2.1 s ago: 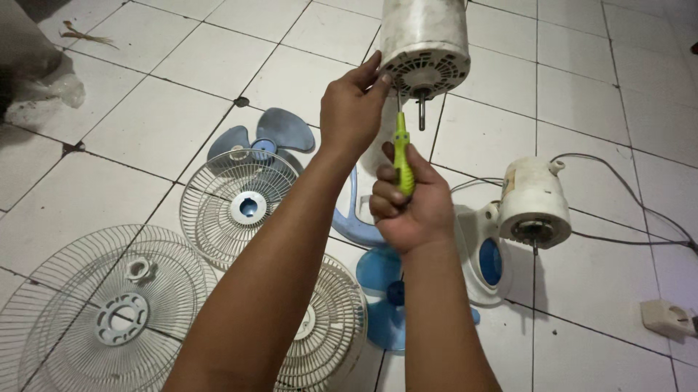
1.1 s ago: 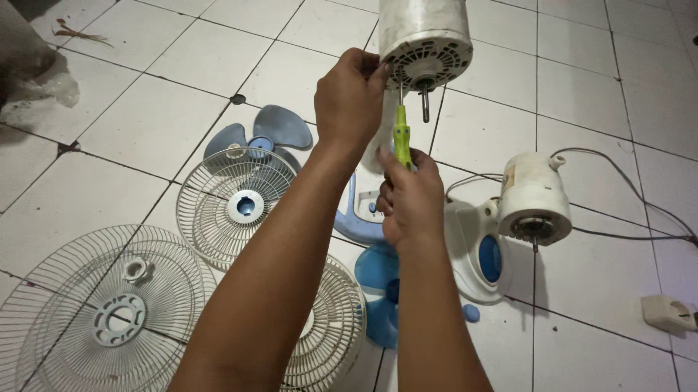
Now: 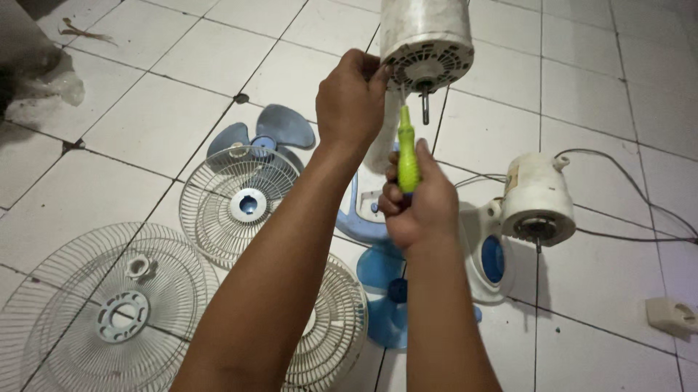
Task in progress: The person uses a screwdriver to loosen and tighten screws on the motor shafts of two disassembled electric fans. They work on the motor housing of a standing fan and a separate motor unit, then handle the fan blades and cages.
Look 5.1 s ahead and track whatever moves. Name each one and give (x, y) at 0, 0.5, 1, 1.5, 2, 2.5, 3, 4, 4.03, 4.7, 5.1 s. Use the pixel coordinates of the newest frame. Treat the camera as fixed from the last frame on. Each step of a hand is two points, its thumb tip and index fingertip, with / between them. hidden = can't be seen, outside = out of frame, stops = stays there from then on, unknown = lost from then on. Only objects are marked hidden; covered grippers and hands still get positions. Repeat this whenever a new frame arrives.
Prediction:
lime-green handled screwdriver: (406, 135) (403, 130) (402, 132) (407, 133) (399, 135) (401, 132) (398, 138) (396, 132) (396, 132) (391, 135) (396, 133)
right hand: (414, 147)/(397, 158) (412, 142)/(412, 148) (399, 143)/(392, 147) (403, 141)/(406, 148) (399, 147)/(396, 149) (398, 145)/(413, 147) (411, 144)/(397, 154) (402, 137)/(387, 138) (402, 138)/(397, 139) (392, 143)/(384, 147) (400, 147)/(395, 153)

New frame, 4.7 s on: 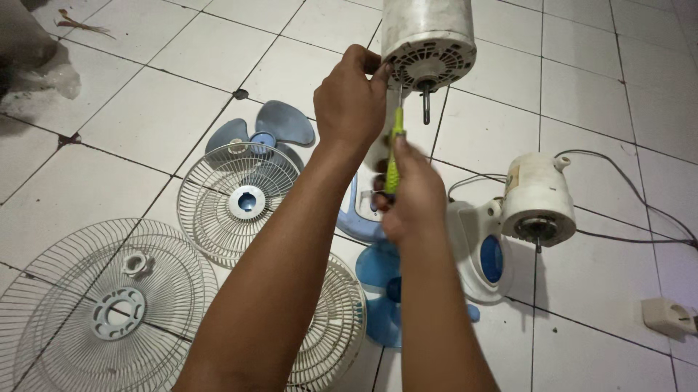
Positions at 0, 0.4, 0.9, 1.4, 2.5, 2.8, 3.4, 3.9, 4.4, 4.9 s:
lime-green handled screwdriver: (397, 134) (403, 132) (403, 132) (406, 134) (401, 133) (413, 133) (410, 135) (408, 128) (404, 131) (400, 124)
left hand: (387, 64)/(374, 66) (386, 63)/(374, 63) (388, 60)/(376, 62) (389, 62)/(377, 63) (388, 65)/(377, 67) (387, 66)/(376, 67) (387, 66)/(377, 66) (388, 65)/(377, 63) (413, 46)/(416, 23) (410, 49)/(421, 29)
right hand: (399, 142)/(390, 145) (406, 147)/(400, 152) (417, 148)/(395, 154) (401, 142)/(402, 144) (407, 142)/(396, 148) (404, 146)/(420, 145) (402, 144)/(417, 148) (405, 137)/(403, 150) (402, 139)/(407, 144) (400, 129)/(388, 148)

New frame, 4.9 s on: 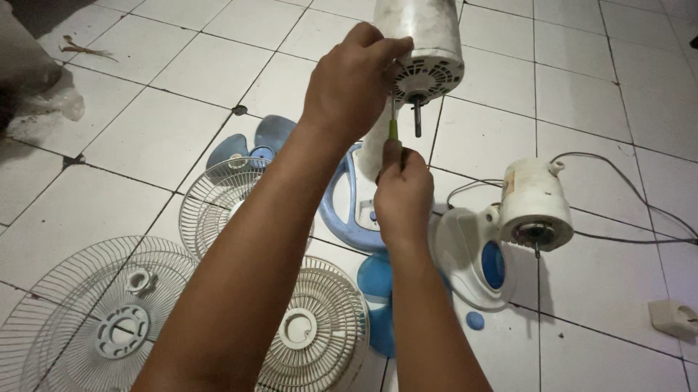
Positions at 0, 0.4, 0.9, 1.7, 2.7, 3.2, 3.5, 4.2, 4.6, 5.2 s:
lime-green handled screwdriver: (393, 135) (392, 137) (383, 173) (340, 260) (354, 270) (363, 300) (389, 324) (398, 323) (410, 324) (502, 321)
bright blue translucent fan blade: (386, 301) (386, 301) (386, 301) (386, 301) (386, 301) (386, 301) (386, 301) (386, 301) (406, 310) (416, 308)
left hand: (399, 63)/(408, 44) (395, 61)/(410, 41) (379, 98)/(368, 74) (329, 233)/(335, 229) (347, 248)/(352, 246) (363, 267)/(363, 265) (382, 286)/(379, 287) (350, 297)/(343, 290) (383, 328)/(373, 294) (409, 373)/(409, 333)
right hand: (392, 140)/(382, 159) (397, 140)/(378, 155) (377, 179)/(371, 179) (351, 281)/(364, 263) (352, 290)/(359, 275) (360, 313)/(366, 296) (383, 335)/(390, 313) (395, 339)/(400, 317) (407, 335)/(414, 317) (485, 334)/(490, 331)

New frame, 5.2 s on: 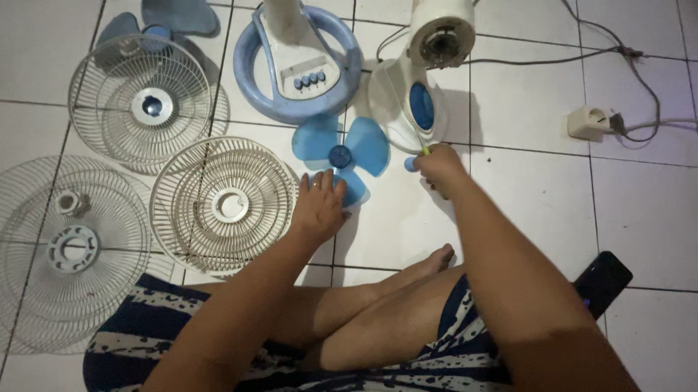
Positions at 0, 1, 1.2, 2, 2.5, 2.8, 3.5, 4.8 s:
lime-green handled screwdriver: (426, 151) (404, 147) (392, 155) (445, 134) (455, 114) (455, 111) (455, 103) (481, 92)
bright blue translucent fan blade: (341, 157) (345, 166) (346, 167) (378, 165) stops
left hand: (346, 215)/(341, 182) (360, 220)/(333, 177) (356, 220)/(337, 179) (413, 101)/(404, 107) (446, 55)/(447, 74) (444, 55)/(448, 73) (443, 56)/(449, 72) (449, 54)/(454, 78)
right hand: (412, 166)/(418, 165) (392, 165)/(402, 151) (380, 170)/(386, 160) (438, 156)/(440, 140) (446, 133)/(459, 110) (446, 127)/(453, 110) (446, 117)/(444, 104) (484, 74)/(471, 84)

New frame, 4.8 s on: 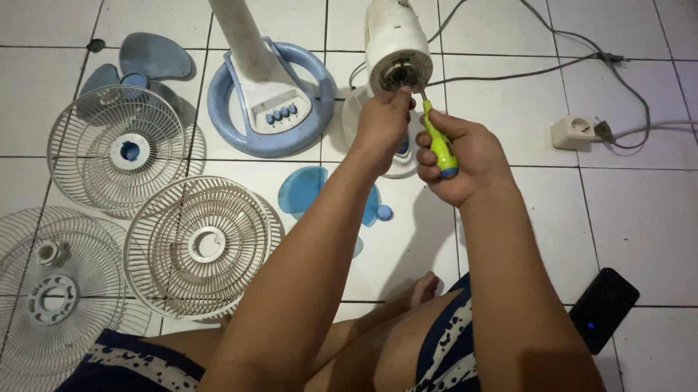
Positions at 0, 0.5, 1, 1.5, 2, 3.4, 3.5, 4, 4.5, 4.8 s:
lime-green handled screwdriver: (433, 126) (430, 115) (429, 120) (426, 131) (436, 120) (433, 125) (433, 127) (443, 124) (446, 119) (438, 122)
left hand: (405, 88)/(414, 109) (407, 88)/(413, 108) (406, 88)/(414, 108) (407, 91)/(414, 109) (406, 89)/(413, 106) (424, 102)/(432, 107) (430, 101)/(434, 109) (433, 99)/(439, 111) (432, 99)/(441, 106) (434, 103)/(442, 105)
right hand: (432, 110)/(423, 119) (427, 136)/(443, 123) (423, 129)/(435, 128) (420, 125)/(412, 139) (442, 133)/(448, 105) (426, 144)/(456, 117) (425, 144)/(460, 112) (430, 133)/(457, 110) (437, 125)/(460, 115) (431, 125)/(454, 112)

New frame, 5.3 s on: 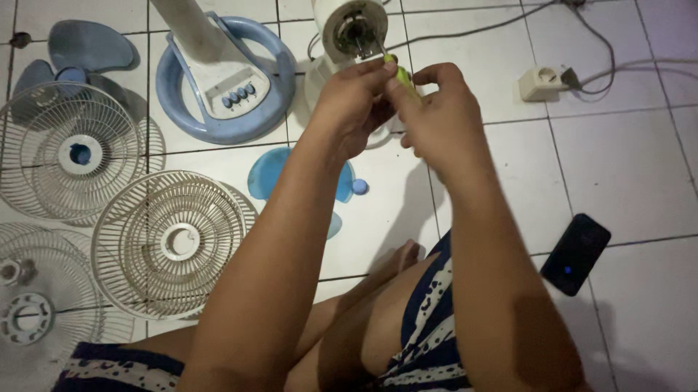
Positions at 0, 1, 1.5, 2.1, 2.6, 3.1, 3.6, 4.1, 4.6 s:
right hand: (393, 93)/(416, 81) (402, 102)/(420, 78) (387, 110)/(422, 80) (400, 99)/(410, 89) (397, 107)/(416, 86) (389, 111)/(419, 81) (380, 106)/(420, 81) (381, 115)/(417, 93) (377, 120)/(416, 76)

